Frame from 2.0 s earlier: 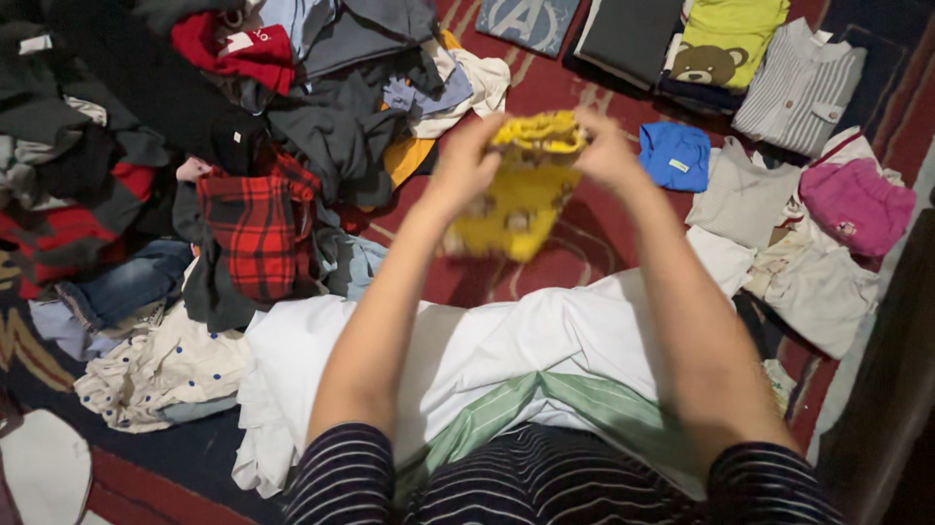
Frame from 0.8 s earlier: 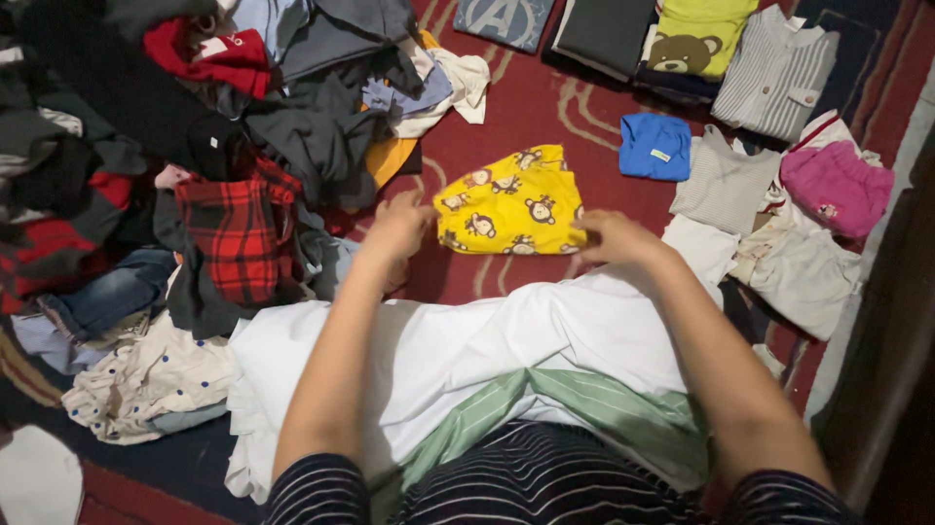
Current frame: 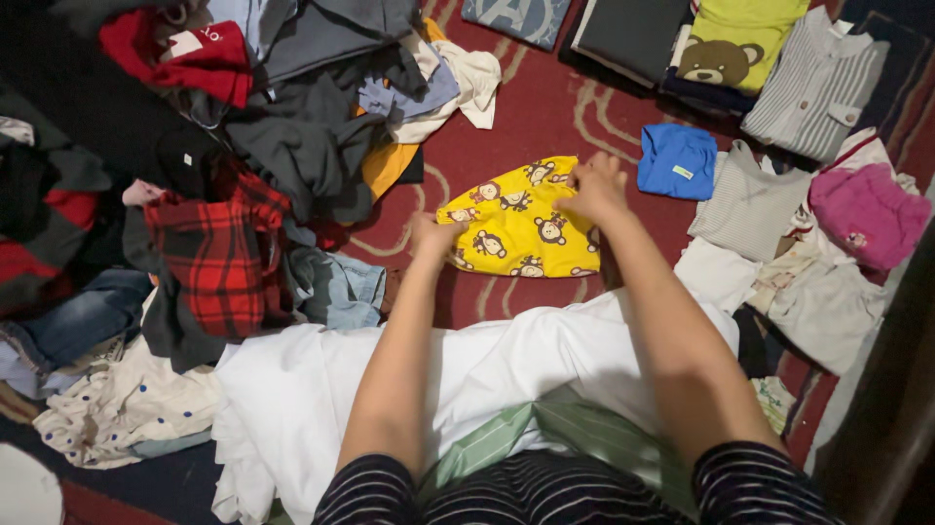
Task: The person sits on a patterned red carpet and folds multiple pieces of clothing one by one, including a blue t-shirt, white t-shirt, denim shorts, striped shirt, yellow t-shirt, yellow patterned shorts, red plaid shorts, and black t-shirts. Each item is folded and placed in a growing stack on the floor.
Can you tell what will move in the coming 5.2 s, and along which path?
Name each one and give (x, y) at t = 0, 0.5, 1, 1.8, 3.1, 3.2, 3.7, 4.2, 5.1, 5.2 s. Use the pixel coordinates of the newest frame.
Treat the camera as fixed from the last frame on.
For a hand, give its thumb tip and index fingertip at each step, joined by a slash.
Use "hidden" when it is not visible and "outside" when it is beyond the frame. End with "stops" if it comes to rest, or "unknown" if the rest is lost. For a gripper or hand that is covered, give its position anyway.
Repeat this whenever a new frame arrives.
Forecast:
yellow monkey-print shorts: (523, 219) (514, 239) (513, 258) (514, 240) (497, 243) (504, 251) (577, 267) (825, 306) (810, 279) (817, 281)
left hand: (463, 224)/(427, 211) (507, 217)/(494, 182) (499, 193)/(490, 154) (495, 280)/(518, 271) (469, 238)/(507, 210) (474, 240)/(519, 215) (534, 226)/(582, 223) (512, 267)/(504, 244) (359, 238)/(336, 203) (284, 235)/(242, 206)
right hand: (557, 210)/(573, 187) (546, 211)/(529, 196) (523, 256)/(537, 205) (565, 271)/(540, 258) (464, 295)/(487, 226) (472, 290)/(491, 227) (630, 264)/(672, 239) (843, 320)/(841, 298) (760, 252)/(815, 222) (786, 243)/(840, 224)

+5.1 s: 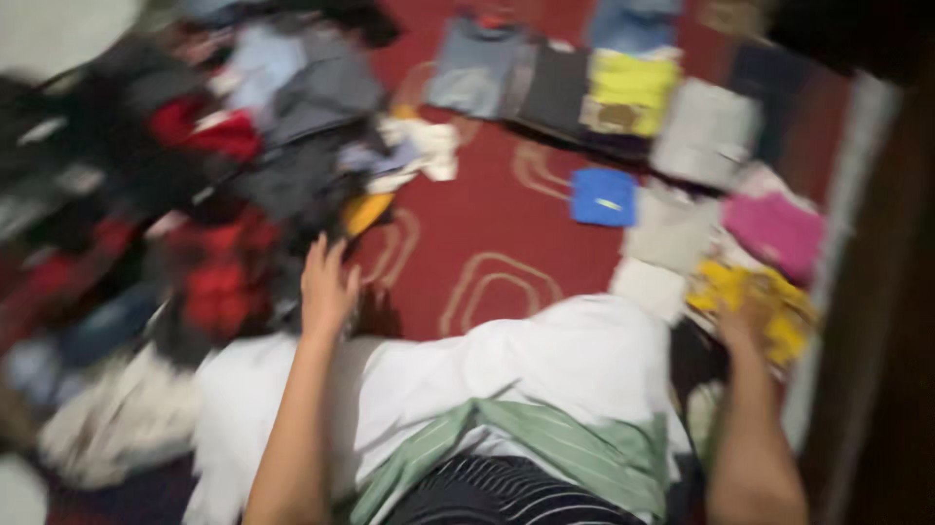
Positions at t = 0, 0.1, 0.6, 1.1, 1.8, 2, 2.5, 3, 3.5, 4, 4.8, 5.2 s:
red plaid shorts: (226, 274) (226, 274) (248, 236) (335, 315) (453, 341) (445, 342) (445, 344) (400, 285) (427, 324) (417, 252) (461, 241) (413, 241)
left hand: (356, 270)/(339, 241) (294, 264)/(263, 239) (289, 269)/(255, 245) (269, 316)/(297, 291) (431, 321)/(423, 317) (394, 299)/(396, 305) (416, 276)/(465, 278) (443, 331)/(426, 277) (439, 326)/(427, 302) (359, 216)/(343, 168) (488, 300)/(464, 255) (483, 296)/(461, 272)
right hand: (710, 287)/(753, 260) (726, 275)/(768, 257) (465, 303)/(464, 268) (380, 250)/(347, 265) (464, 331)/(476, 311) (457, 314)/(452, 295) (481, 351)/(493, 340) (471, 314)/(471, 284) (462, 314)/(462, 294) (509, 272)/(511, 265) (520, 259)/(545, 248) (437, 258)/(443, 242)

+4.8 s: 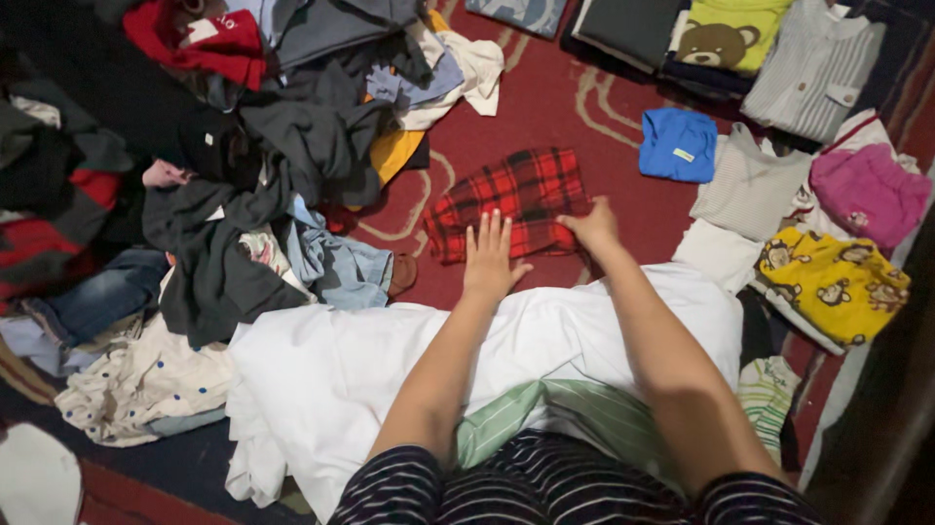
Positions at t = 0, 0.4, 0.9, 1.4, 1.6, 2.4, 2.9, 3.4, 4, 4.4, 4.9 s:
red plaid shorts: (508, 204) (463, 210) (512, 236) outside (888, 241) (817, 257) (815, 266) stops
black t-shirt with small white tag: (131, 90) (131, 90) (131, 90) (131, 90) (131, 90) (131, 90) (131, 90) (99, 49) (407, 308) (503, 265) (522, 276)
left hand: (532, 267)/(506, 216) (523, 260)/(497, 232) (542, 281)/(537, 261) (489, 266)/(472, 227) (484, 269)/(467, 228) (447, 272)/(440, 248) (246, 146)/(207, 139) (206, 83)/(186, 68) (341, 275)/(315, 220) (432, 280)/(397, 239) (457, 261)/(447, 212)
right hand: (563, 217)/(591, 203) (480, 224)/(486, 204) (524, 219)/(514, 220) outside (822, 273)/(865, 224) (754, 249)/(804, 220) (505, 258)/(505, 214) (441, 286)/(432, 255) (513, 209)/(502, 203) (571, 194)/(567, 212) (603, 266)/(603, 254)

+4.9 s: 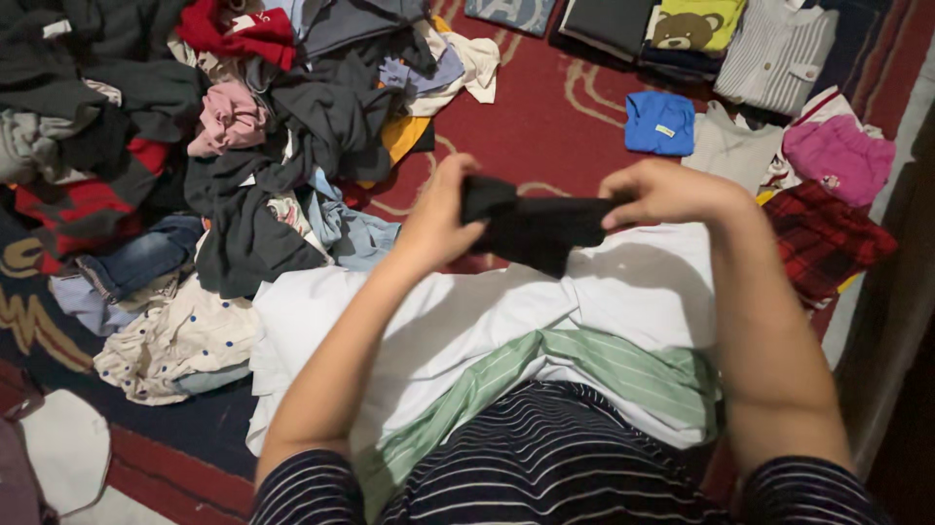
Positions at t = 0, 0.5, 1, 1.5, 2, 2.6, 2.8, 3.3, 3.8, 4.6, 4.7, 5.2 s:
black t-shirt with small white tag: (535, 226) (542, 179) (538, 172) (562, 18) (514, 180) (513, 172) (514, 172) (517, 175) (519, 192) (469, 185) (460, 192) (484, 180)
left hand: (474, 218)/(465, 171) (481, 174)/(479, 153) (482, 249)/(488, 235) (441, 48)/(464, 18) (444, 253)/(458, 249) (449, 217)/(453, 209) (448, 231)/(450, 225) (459, 148)/(440, 147) (436, 217)/(452, 208) (440, 182)/(461, 185) (457, 196)/(450, 190) (473, 187)/(448, 174)
right hand: (608, 227)/(609, 219) (578, 159)/(588, 142) (586, 230)/(577, 221) (696, 53)/(676, 39) (592, 229)/(584, 225) (580, 205)/(581, 198) (582, 210)/(583, 207) (578, 142)/(569, 117) (591, 214)/(585, 198) (475, 186)/(491, 177) (468, 190)/(486, 176) (491, 188)/(501, 178)

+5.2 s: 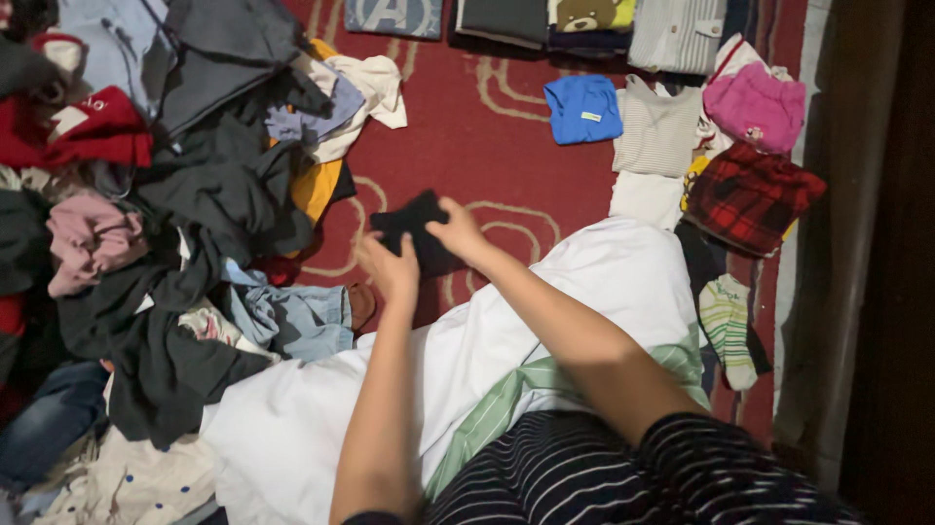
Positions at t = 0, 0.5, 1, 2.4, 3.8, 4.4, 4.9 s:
black t-shirt with small white tag: (416, 236) (443, 240) (509, 166) (514, 97) stops
black t-shirt with small print: hidden hidden hidden hidden (213, 348) (27, 468) (330, 426)
light gray garment: hidden hidden hidden hidden (290, 253) (6, 180) (48, 220)
left hand: (408, 230)/(376, 226) (419, 242)/(438, 227) (434, 247)/(406, 226) (64, 335)/(28, 337) (154, 386)/(161, 381) outside (269, 433)/(225, 394)
right hand: (427, 225)/(435, 210) (475, 254)/(492, 219) (519, 160)/(522, 148) (386, 289)/(384, 274) (297, 212)/(288, 196) (87, 322)/outside (336, 308)/(330, 297)

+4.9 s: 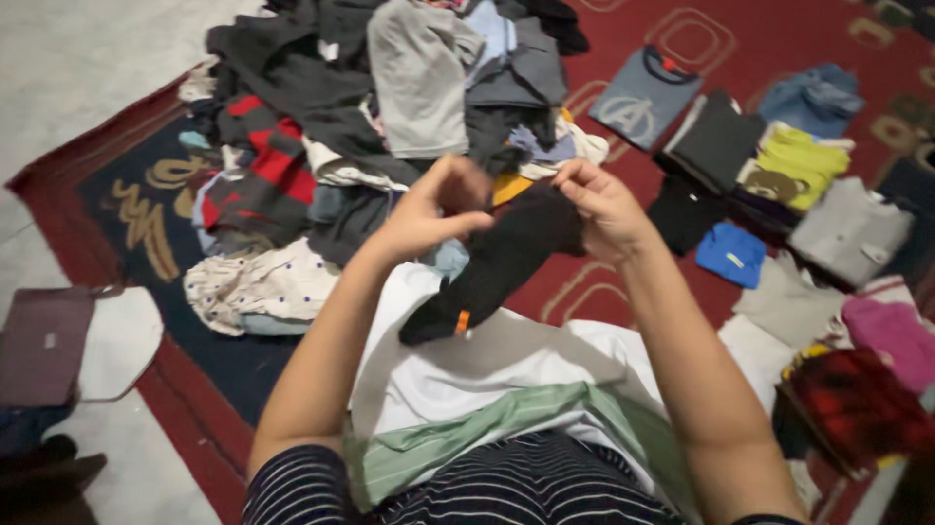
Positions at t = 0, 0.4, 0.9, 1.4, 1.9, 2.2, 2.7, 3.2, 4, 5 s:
black t-shirt with small print: (500, 260) (613, 243) (648, 201) (696, 226) (590, 242) (559, 243) (570, 210) (647, 124) (592, 240) (581, 262)
left hand: (483, 226)/(476, 192) (608, 225)/(606, 202) (563, 135)/(569, 113) (539, 164)/(549, 157) (572, 223)/(593, 195) (541, 215)/(570, 187) (521, 133)/(521, 131) (534, 71)/(550, 61) (526, 241)/(518, 249) (525, 224)/(508, 213)
right hand: (563, 191)/(560, 186) (633, 247)/(639, 211) (791, 182)/(799, 168) (829, 250)/(835, 241) (567, 263)/(597, 238) (592, 256)/(598, 249) (642, 267)/(644, 257) (797, 204)/(793, 193) (657, 284)/(657, 285) (662, 262)/(670, 252)

